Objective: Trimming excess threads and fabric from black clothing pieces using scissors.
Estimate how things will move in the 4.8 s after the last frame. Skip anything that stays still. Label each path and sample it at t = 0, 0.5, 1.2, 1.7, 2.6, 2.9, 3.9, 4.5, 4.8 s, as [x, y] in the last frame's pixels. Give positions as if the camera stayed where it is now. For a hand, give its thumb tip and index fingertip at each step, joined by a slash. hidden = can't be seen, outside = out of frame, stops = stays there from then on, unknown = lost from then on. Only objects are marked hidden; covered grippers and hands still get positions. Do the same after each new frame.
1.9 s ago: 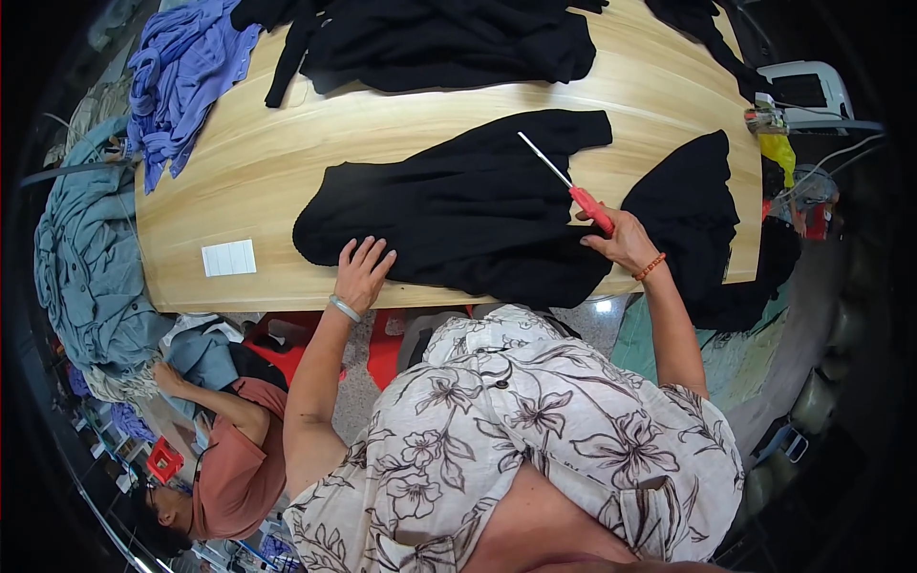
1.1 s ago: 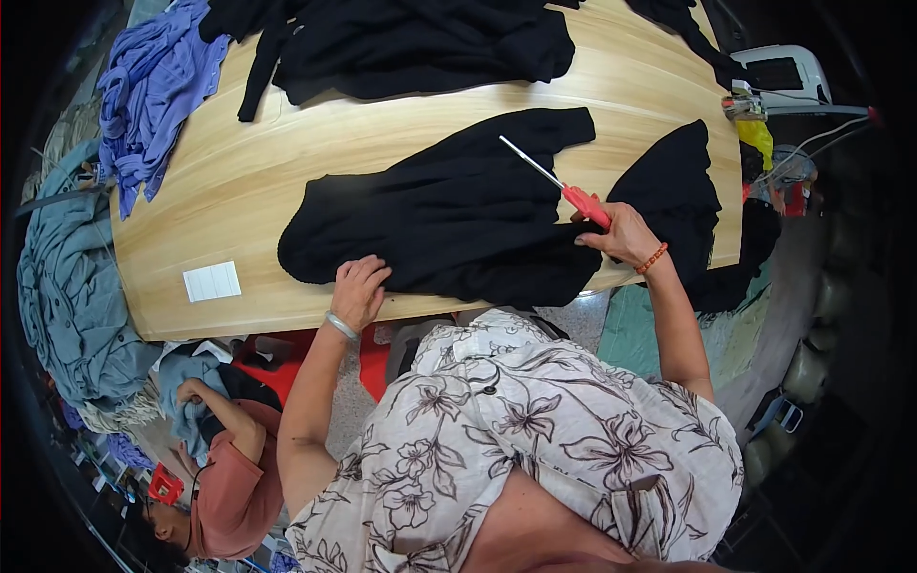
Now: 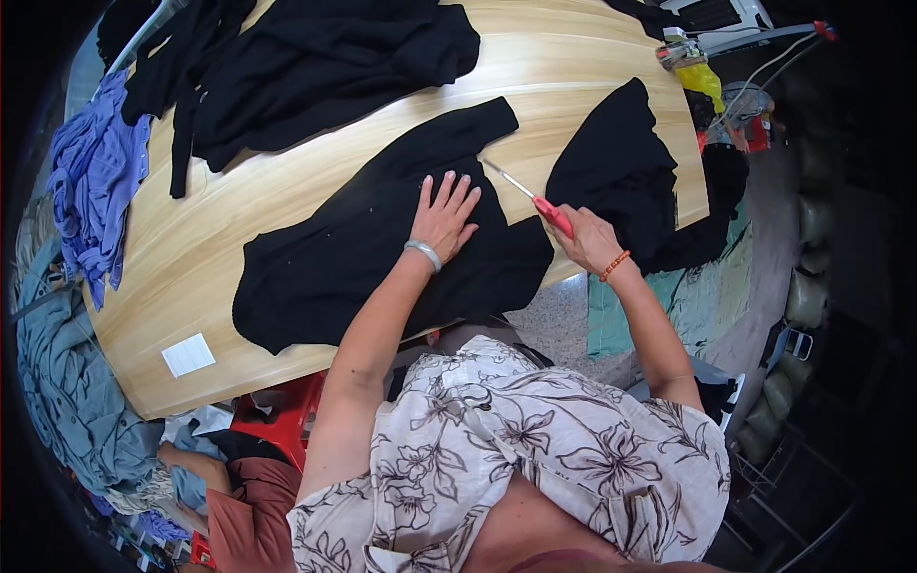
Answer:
red air blow gun with metal nozzle: [545, 208] [449, 229] [367, 255] [426, 249] [401, 158] [429, 153] [499, 232] [488, 244] [429, 292]
left hand: [473, 225]/[477, 190] [475, 226]/[480, 191] [484, 222]/[487, 186] [352, 267]/[325, 237] [258, 245]/[255, 233] [236, 266]/[232, 253] outside [434, 424]/[436, 435] [293, 301]/[284, 313]
right hand: [550, 227]/[560, 217] [479, 246]/[487, 230] [399, 268]/[409, 251] [444, 262]/[444, 246] [419, 194]/[428, 170] [449, 180]/[452, 157] [516, 252]/[524, 243] [503, 266]/[510, 251] [447, 306]/[445, 289]

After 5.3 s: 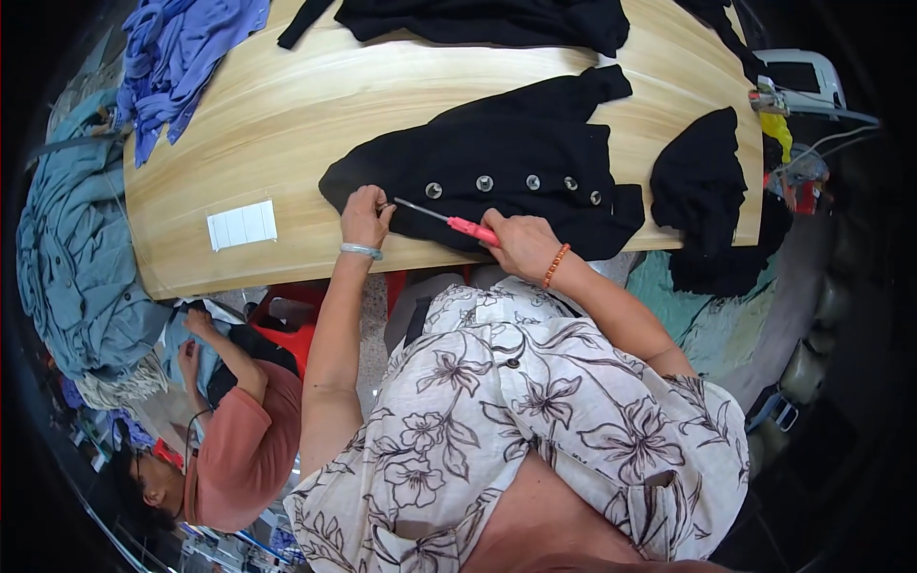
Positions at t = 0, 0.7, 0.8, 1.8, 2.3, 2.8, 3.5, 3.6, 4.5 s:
black buttoned cardigan: [484, 175] [484, 175] [484, 175] [484, 175] [484, 175] [484, 175] [484, 175] [484, 175] outside
red air blow gun with metal nozzle: [461, 226] [529, 236] [532, 237] [580, 242] [607, 245] [612, 248] [552, 200] [546, 190] [755, 47]
left hand: [392, 209]/[382, 200] [449, 192]/[450, 166] [460, 191]/[461, 162] [531, 193]/[537, 175] [560, 200]/[567, 182] [562, 200]/[573, 188] [384, 210]/[384, 146] [374, 199]/[379, 139] unknown
right hand: [489, 244]/[492, 229] [543, 253]/[546, 240] [548, 255]/[552, 242] [593, 263]/[597, 252] [615, 266]/[620, 261] [621, 270]/[622, 264] [555, 235]/[568, 184] [551, 219]/[561, 180] [729, 56]/[742, 53]

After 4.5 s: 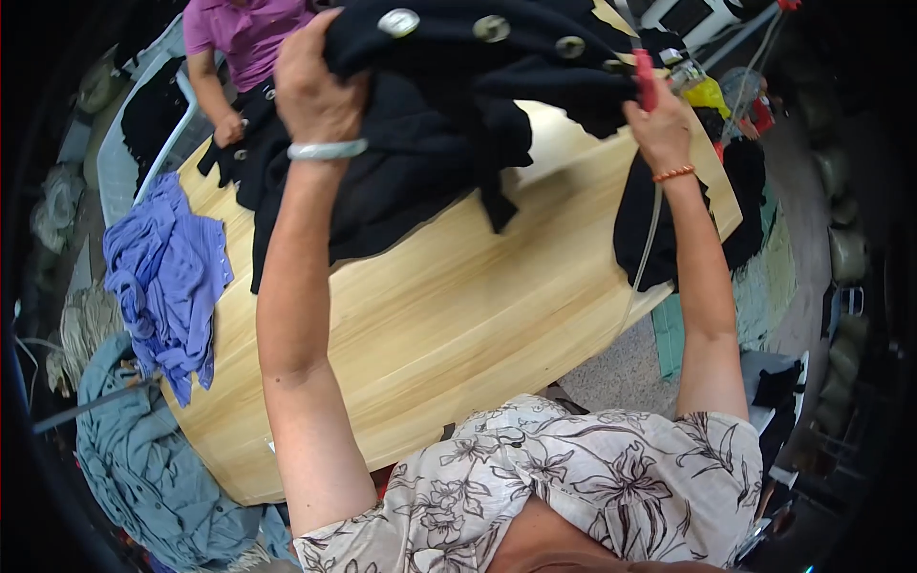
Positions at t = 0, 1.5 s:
black buttoned cardigan: [494, 50] [507, 154]
red air blow gun with metal nozzle: [643, 69] [629, 345]
right hand: [626, 102]/[636, 86] [621, 337]/[612, 339]

